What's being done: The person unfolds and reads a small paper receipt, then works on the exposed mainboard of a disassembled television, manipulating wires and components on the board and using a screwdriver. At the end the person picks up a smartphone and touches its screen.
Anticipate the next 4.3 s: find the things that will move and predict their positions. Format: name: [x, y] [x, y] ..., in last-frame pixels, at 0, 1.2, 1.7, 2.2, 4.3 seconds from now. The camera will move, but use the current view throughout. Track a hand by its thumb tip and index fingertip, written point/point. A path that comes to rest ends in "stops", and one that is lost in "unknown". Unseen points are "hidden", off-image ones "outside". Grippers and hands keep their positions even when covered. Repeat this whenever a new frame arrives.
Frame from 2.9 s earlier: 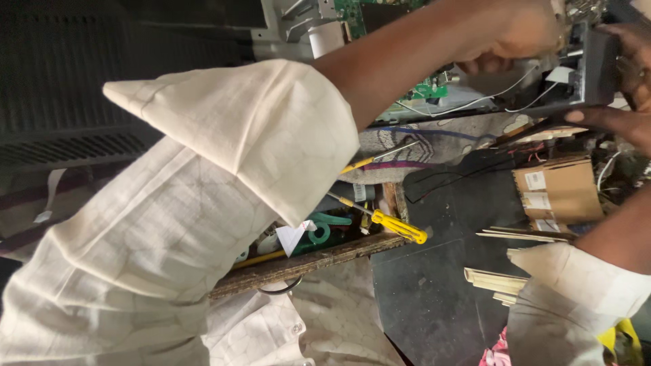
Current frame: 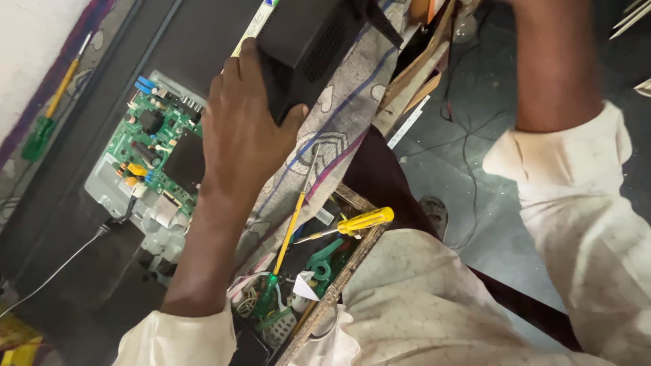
black plastic TV speaker housing: [305, 49] [309, 57] [316, 58] [312, 64] [321, 46]
left hand: [301, 110]/[247, 41] [308, 120]/[277, 25] [309, 118]/[277, 22] [307, 122]/[273, 33] [326, 112]/[278, 19]

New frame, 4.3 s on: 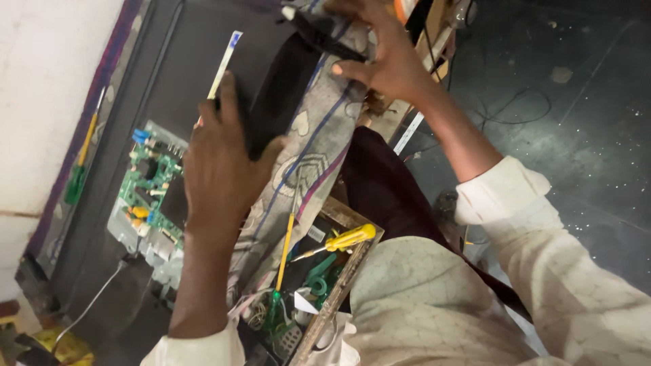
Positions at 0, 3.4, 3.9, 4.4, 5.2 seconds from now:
black plastic TV speaker housing: [273, 86] [267, 121] [267, 122] [235, 128] [235, 128]
left hand: [286, 146]/[221, 75] [270, 158]/[236, 106] [271, 161]/[233, 107] unknown

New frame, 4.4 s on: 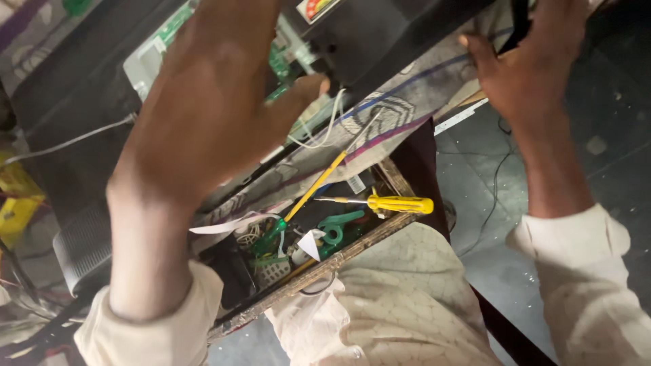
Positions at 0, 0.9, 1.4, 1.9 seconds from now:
right hand: [472, 44]/outside [329, 93]/[310, 77] [396, 112]/[386, 104] [366, 201]/[360, 195]

